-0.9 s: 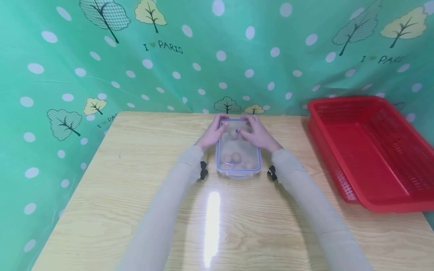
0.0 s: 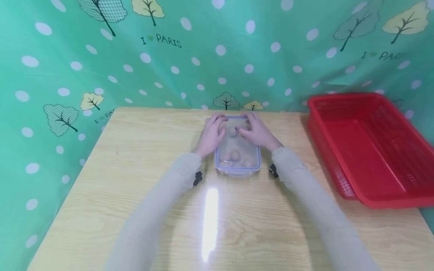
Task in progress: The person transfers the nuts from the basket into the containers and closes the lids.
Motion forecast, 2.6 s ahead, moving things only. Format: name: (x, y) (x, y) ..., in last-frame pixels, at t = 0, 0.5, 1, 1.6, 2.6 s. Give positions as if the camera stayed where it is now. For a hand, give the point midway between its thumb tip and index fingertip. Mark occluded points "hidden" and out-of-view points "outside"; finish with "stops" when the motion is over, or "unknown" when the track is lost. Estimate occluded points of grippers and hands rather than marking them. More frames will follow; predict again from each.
left hand: (224, 122) (230, 148) stops
right hand: (236, 120) (236, 120) (237, 122) (239, 155) (240, 152)

